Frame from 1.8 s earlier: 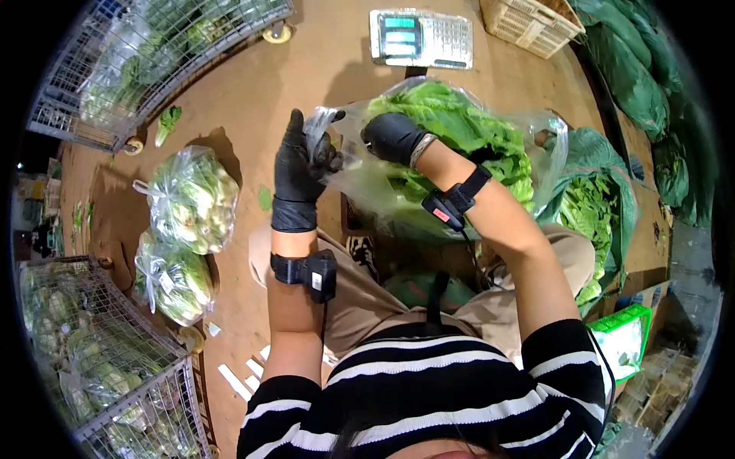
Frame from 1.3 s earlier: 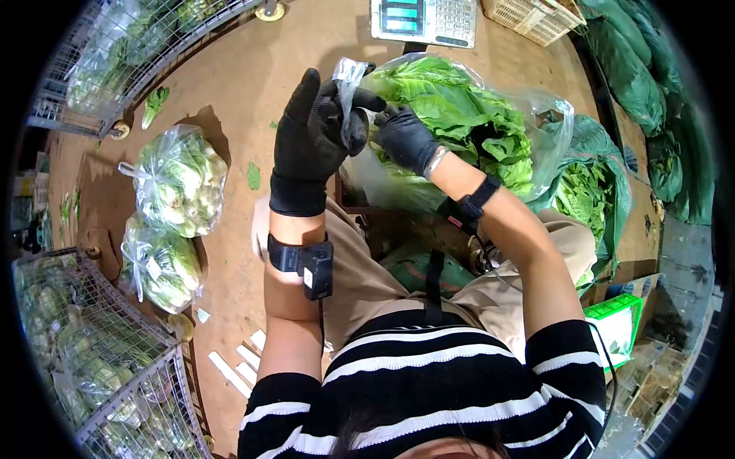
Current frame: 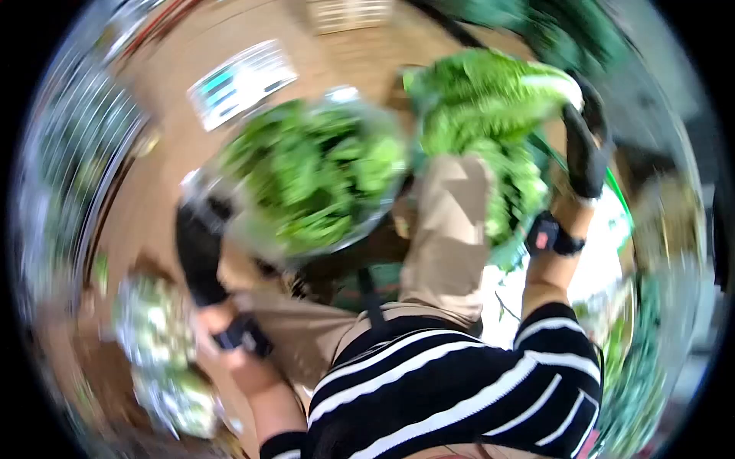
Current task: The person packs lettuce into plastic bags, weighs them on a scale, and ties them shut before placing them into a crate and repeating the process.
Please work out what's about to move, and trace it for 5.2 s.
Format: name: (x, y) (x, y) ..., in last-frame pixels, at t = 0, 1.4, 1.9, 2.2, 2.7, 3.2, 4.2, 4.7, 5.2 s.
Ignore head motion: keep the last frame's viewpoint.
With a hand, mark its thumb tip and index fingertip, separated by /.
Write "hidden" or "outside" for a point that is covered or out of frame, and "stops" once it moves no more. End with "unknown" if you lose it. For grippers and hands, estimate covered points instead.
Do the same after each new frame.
clear plastic bag of lettuce: (308, 174) (308, 165) (293, 161) (300, 153) (290, 157) (282, 162) (301, 158) (299, 161) (303, 153)
left hand: (220, 200)/(212, 186) (196, 185)/(212, 168) (172, 175)/(173, 147) (211, 133)/(206, 113) (202, 154)/(198, 130) (296, 112)/(290, 112) (233, 149)/(233, 142) (240, 152)/(236, 156) (279, 90)/(270, 93)
right hand: (565, 103)/(574, 73) (446, 142)/(447, 105) (384, 61)/(361, 64) (384, 69)/(361, 66) (337, 118)/(331, 114) (295, 109)/(258, 79) (348, 149)/(346, 158) (352, 168)/(352, 179) (308, 116)/(292, 107)

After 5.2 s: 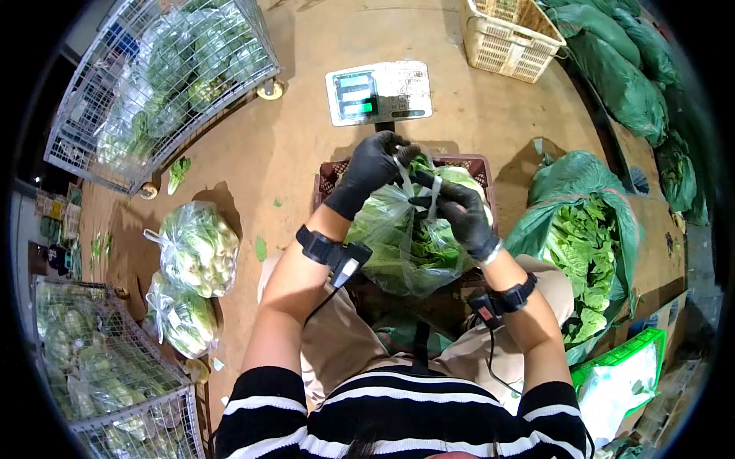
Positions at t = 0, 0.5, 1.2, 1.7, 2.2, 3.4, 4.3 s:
clear plastic bag of lettuce: (413, 227) (402, 230) (404, 228) (422, 219) (416, 220) (419, 224) (399, 230)
left hand: (419, 151)/(409, 145) (430, 193)/(424, 163) (404, 174)/(406, 156) (384, 145)/(370, 128) (384, 166)/(381, 137) (386, 149)/(380, 126) (156, 319)/(147, 304)
right hand: (435, 195)/(424, 175) (422, 188)/(418, 180) (433, 186)/(434, 176) (431, 222)/(423, 216) (442, 239)/(441, 227) (431, 221)/(436, 222) (458, 226)/(454, 206)

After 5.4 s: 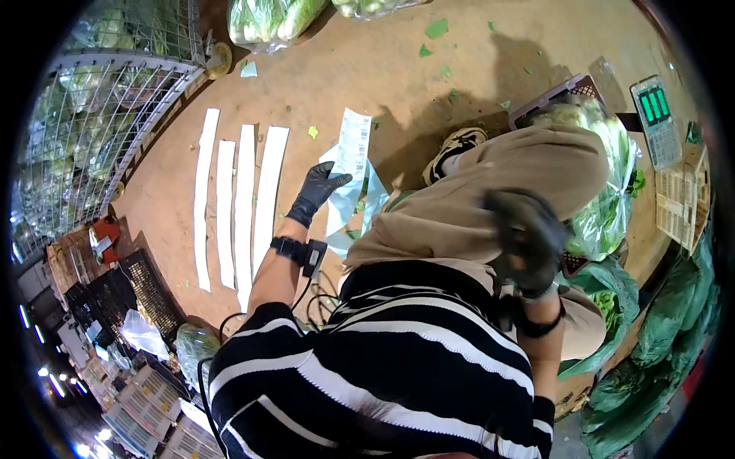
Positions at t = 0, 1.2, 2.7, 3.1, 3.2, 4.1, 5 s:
clear plastic bag of lettuce: (597, 184) (597, 184) (621, 208) (624, 213) (626, 215) (618, 183) hidden
strip of sticker labels: (353, 149) (363, 164) hidden hidden hidden (435, 175) hidden
white sticker label: hidden (651, 212) (627, 227) (627, 227) (627, 227) hidden hidden
left hand: (351, 177)/(349, 169) (332, 184)/(329, 176) (628, 194)/(631, 189) (641, 196)/(640, 193) (638, 206)/(641, 201) (671, 199)/(670, 205) unknown
right hand: (496, 218)/(497, 193) (651, 225)/(648, 222) (620, 233)/(625, 230) (623, 229)/(623, 229) (632, 224)/(627, 224) (622, 252)/(616, 236) (468, 8)/outside

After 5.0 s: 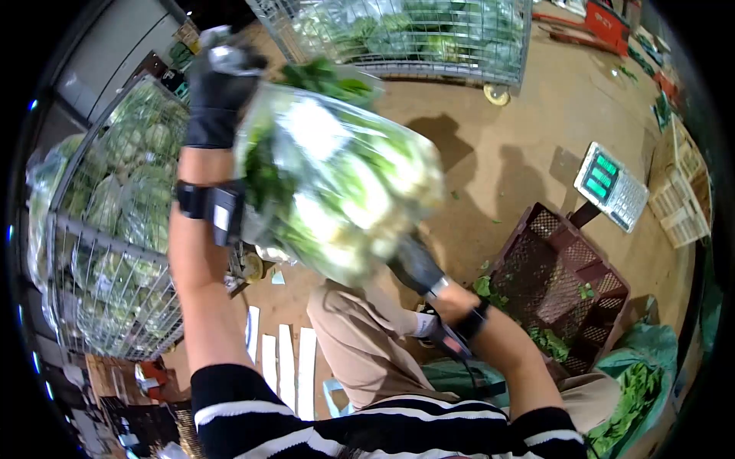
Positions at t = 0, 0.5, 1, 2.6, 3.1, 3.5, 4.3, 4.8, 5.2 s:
clear plastic bag of lettuce: (333, 178) (284, 175) (297, 188) hidden hidden (297, 202) stops
empty clear plastic bag: hidden hidden hidden outside outside (572, 449) (623, 339) (613, 354) (603, 338)
left hand: (223, 37)/(234, 42) (277, 168)/(273, 162) (309, 206)/(284, 202) (567, 359)/(569, 343) (570, 396)/(576, 381) (588, 393)/(598, 387) (639, 284)/(639, 275) (628, 270)/(623, 278) (629, 270)/(624, 276)
right hand: (390, 250)/(385, 232) (507, 247)/(503, 230) (592, 377)/(595, 365) outside outside (533, 456)/(538, 449) (614, 374)/(616, 360) (632, 393)/(641, 387) (601, 361)/(599, 354)

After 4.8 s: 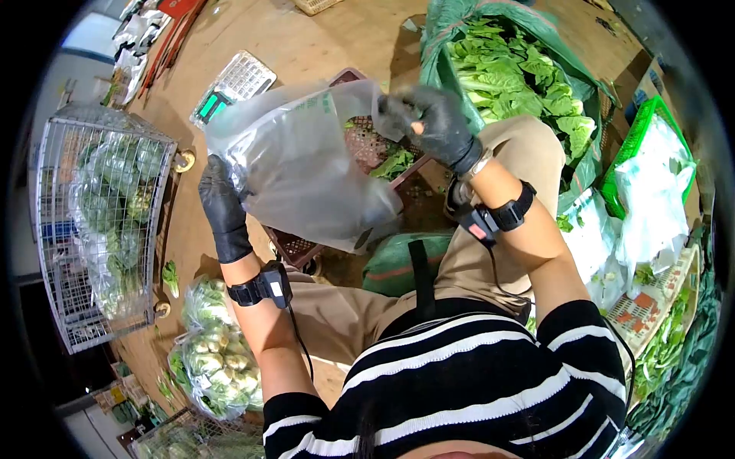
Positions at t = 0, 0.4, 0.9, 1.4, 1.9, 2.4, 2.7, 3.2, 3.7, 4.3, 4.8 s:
empty clear plastic bag: (304, 163) (301, 166) (293, 179) (286, 193) (302, 166) (322, 181) (320, 169) (307, 177) (264, 206) (308, 124) (318, 167)
left hand: (213, 157)/(230, 153) (206, 164)/(223, 158) (220, 183)/(220, 178) (302, 191)/(271, 178) (274, 190)/(283, 190) (306, 193)/(305, 202) (264, 192)/(277, 192) (234, 201)/(234, 195) (172, 182)/(159, 176) (180, 221)/(178, 212) (241, 202)/(249, 202)
right hand: (390, 106)/(388, 86) (340, 160)/(348, 152) (340, 184)/(350, 171) (346, 158)/(335, 153) (328, 160)/(321, 151) (326, 211)/(323, 195) (327, 178)/(324, 167) (365, 141)/(357, 124) (328, 144)/(294, 80) (467, 3)/outside (382, 147)/(344, 117)

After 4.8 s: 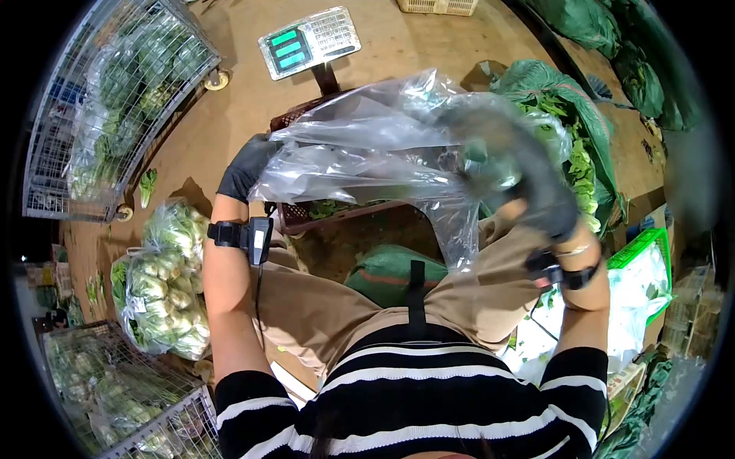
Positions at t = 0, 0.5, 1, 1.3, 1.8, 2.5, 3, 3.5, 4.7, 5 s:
empty clear plastic bag: (390, 149) (351, 149) (362, 157) (369, 144) (367, 158) (370, 142) (393, 115) stops
head of lettuce: hidden hidden hidden hidden hidden hidden hidden (544, 242) (542, 234) (530, 189)
left hand: (281, 142)/(287, 146) (251, 135)/(244, 116) (327, 169)/(328, 158) (342, 168)/(333, 144) (325, 174)/(318, 150) (341, 177)/(336, 145) (474, 131)/(475, 129) (506, 162)/(508, 166) (524, 163)/(517, 136) (530, 160)/(517, 138)
right hand: (482, 166)/(472, 126) (396, 199)/(386, 185) (389, 146)/(392, 135) (420, 119)/(417, 110) (395, 141)/(400, 136) (384, 125)/(376, 116) (543, 147)/(541, 144) (488, 181)/(487, 171) (527, 238)/(524, 235) (515, 193)/(511, 190)

